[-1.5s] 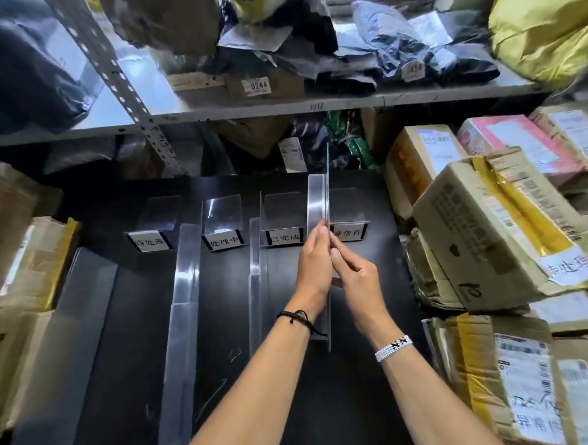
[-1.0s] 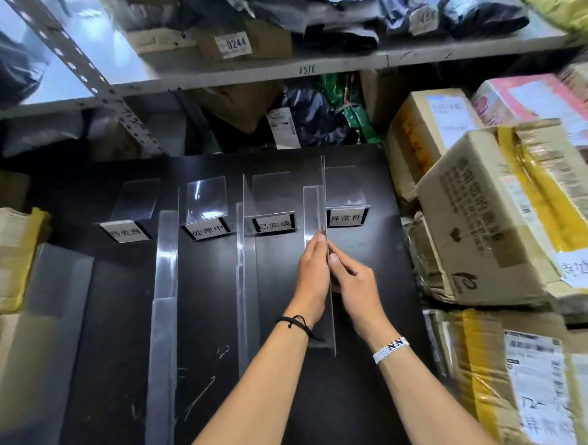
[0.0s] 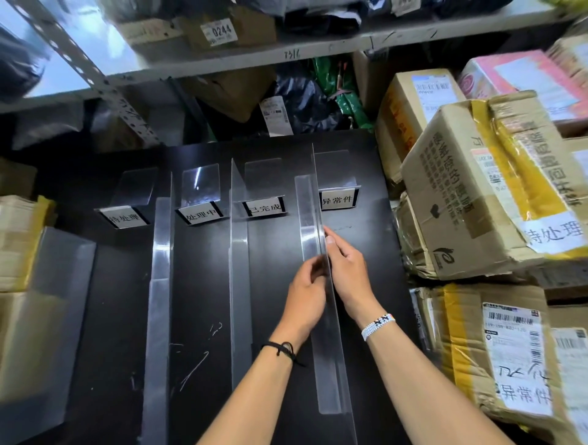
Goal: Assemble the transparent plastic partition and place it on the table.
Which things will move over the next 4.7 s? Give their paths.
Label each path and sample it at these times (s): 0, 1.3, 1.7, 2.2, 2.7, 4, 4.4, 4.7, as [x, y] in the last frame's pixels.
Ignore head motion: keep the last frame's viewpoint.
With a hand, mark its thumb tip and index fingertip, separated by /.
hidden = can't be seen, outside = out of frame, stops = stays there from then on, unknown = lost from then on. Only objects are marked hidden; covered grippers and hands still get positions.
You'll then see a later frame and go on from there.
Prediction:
transparent plastic partition: [324, 289] [328, 301] [309, 286] stops
transparent plastic partition: [48, 326] [48, 326] [48, 326] [48, 326] [48, 326] [42, 323] [64, 275] [226, 270]
left hand: [319, 278]/[327, 257] [325, 274]/[332, 254] [291, 261]/[293, 242] [150, 285]/[157, 266] [148, 293]/[158, 270] [20, 312]/[17, 308] outside/[2, 250] [175, 209]/[217, 226]
right hand: [329, 239]/[322, 224] [330, 253]/[323, 240] [356, 243]/[352, 231] [169, 268]/[177, 267] [138, 296]/[132, 285] [41, 327]/[51, 299] [26, 259]/[59, 237] [219, 222]/[181, 232]

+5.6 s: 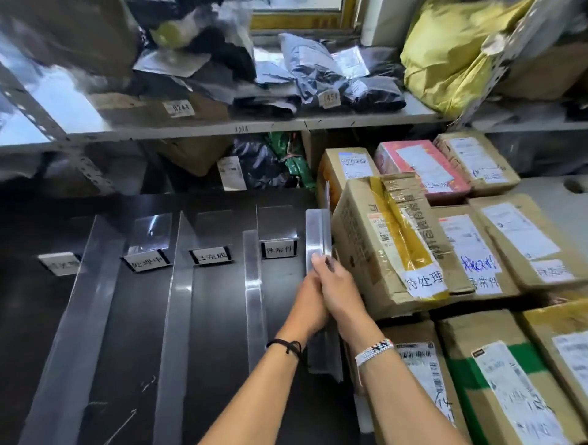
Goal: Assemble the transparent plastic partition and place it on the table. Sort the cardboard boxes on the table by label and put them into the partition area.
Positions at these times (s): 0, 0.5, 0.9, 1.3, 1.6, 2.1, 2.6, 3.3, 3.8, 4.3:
transparent plastic partition: [323, 289] [325, 288] [334, 301] [341, 316] [344, 335] [345, 347] [346, 352] [328, 430] [328, 430] hidden
left hand: [330, 275]/[341, 276] [322, 276]/[335, 278] [346, 282]/[343, 285] [349, 270]/[350, 271] [344, 297]/[347, 290] [345, 307]/[354, 303] [349, 304]/[357, 302] [263, 244]/[250, 208] outside unknown
right hand: [314, 251]/[304, 262] [317, 263]/[329, 252] [319, 253]/[347, 232] [320, 250]/[343, 235] [324, 251]/[345, 237] [319, 251]/[343, 239] [322, 260]/[335, 238] [298, 235]/[304, 205] [13, 336]/[23, 257] unknown

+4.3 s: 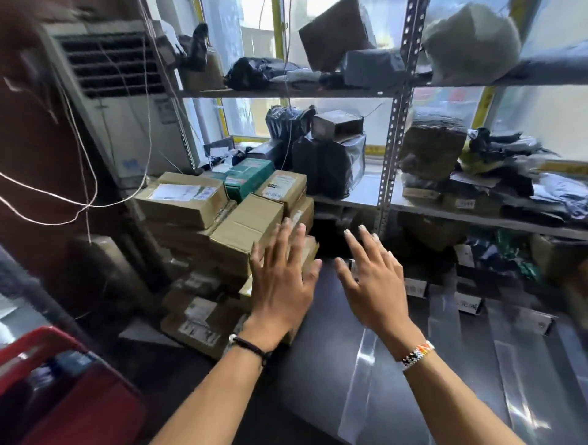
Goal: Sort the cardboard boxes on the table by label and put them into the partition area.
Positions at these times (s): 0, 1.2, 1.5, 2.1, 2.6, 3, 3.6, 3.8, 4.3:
cardboard box labeled 异常件: [246, 229] [246, 229] [271, 190] [317, 164] [329, 166] [337, 173] [343, 161] [350, 166] [459, 198]
left hand: [317, 260]/[300, 228] [258, 236]/[250, 202] [254, 188]/[254, 165] [301, 164]/[303, 150] [319, 169]/[333, 156] [339, 176]/[338, 129] [337, 161]/[352, 156] [345, 167]/[360, 161] [461, 203]/[448, 186]
right hand: [341, 260]/[350, 230] [285, 231]/[297, 214] [292, 199]/[311, 190] [312, 178]/[345, 141] [365, 129]/[415, 103] [344, 110]/[395, 107] [368, 160]/[379, 136] [375, 166]/[386, 145] [449, 218]/[519, 164]

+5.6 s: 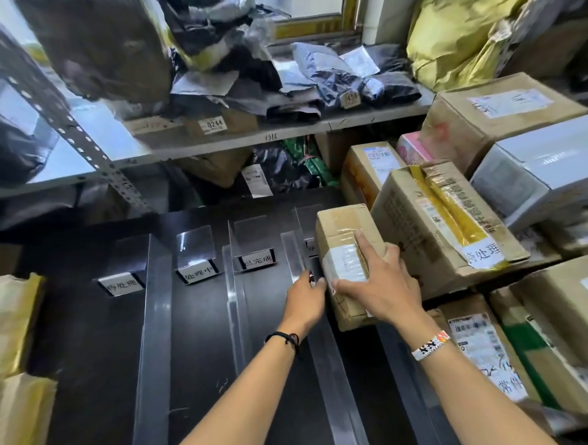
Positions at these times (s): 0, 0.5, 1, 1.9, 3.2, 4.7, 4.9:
cardboard box labeled 异常件: [352, 264] [337, 279] stops
cardboard box with torn sticker labeled 处理中: hidden hidden hidden hidden hidden [160, 334] [174, 331]
left hand: [321, 278]/[312, 270] [313, 271]/[324, 271] [307, 259]/[301, 255] [51, 294]/[49, 266] outside [136, 343]/[158, 331] [143, 339]/[161, 325]
right hand: [333, 282]/[359, 229] [334, 285]/[341, 258] [329, 277]/[337, 249] [70, 310]/[80, 263] outside [193, 308]/[196, 294] [202, 309]/[212, 283]

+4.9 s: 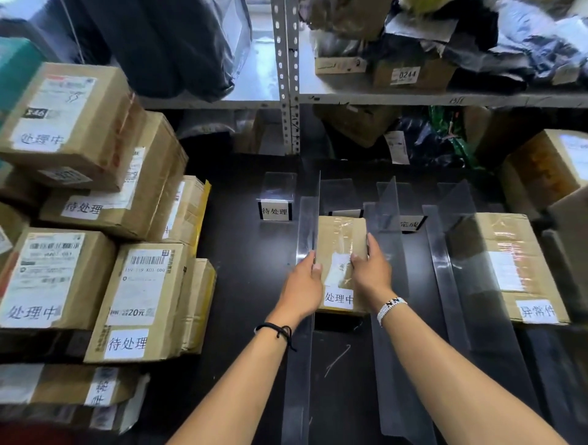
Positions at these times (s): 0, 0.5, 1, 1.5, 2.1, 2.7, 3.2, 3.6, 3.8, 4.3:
cardboard box with torn sticker labeled 处理中: [342, 263] [340, 263] [328, 280] stops
cardboard box labeled 待处理: [142, 301] [142, 301] [142, 301] [153, 296] [161, 298] [183, 267] [290, 255] [262, 247] [242, 262] [277, 262]
left hand: [316, 262]/[325, 255] [316, 261]/[320, 255] [249, 228]/[245, 217] [142, 260]/[143, 247] [130, 280]/[133, 251] [141, 264]/[130, 217] [263, 243]/[255, 212] [230, 237]/[229, 216] [219, 250]/[208, 235] [258, 249]/[264, 247]
right hand: [355, 253]/[364, 233] [350, 249]/[366, 232] [261, 226]/[275, 191] [156, 290]/[171, 256] [165, 293]/[184, 259] [200, 253]/[219, 216] [316, 241]/[342, 203] [333, 251]/[344, 225] [315, 288]/[324, 259] [312, 308]/[310, 264]

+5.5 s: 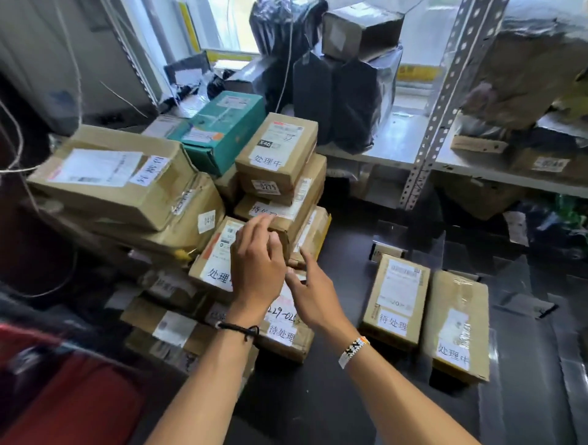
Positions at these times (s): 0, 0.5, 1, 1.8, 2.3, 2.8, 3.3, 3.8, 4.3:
small cardboard box with shipping label and 处理中 tag: [221, 257] [232, 261] [302, 259] [496, 315] [471, 404] [445, 413] [442, 412] [456, 413] [456, 413]
left hand: [269, 234]/[270, 216] [219, 249]/[209, 224] [276, 238]/[288, 208] [476, 296]/[469, 263] [416, 359]/[408, 346] [420, 391]/[446, 404] [422, 392]/[421, 381] [310, 310]/[310, 290] [246, 321]/[261, 288]
right hand: [285, 267]/[297, 245] [241, 271]/[255, 243] [274, 273]/[319, 243] [461, 329]/[566, 299] [438, 419]/[537, 394] [440, 417]/[468, 404] [440, 411]/[482, 407] [321, 319]/[350, 288] [294, 338]/[292, 313]

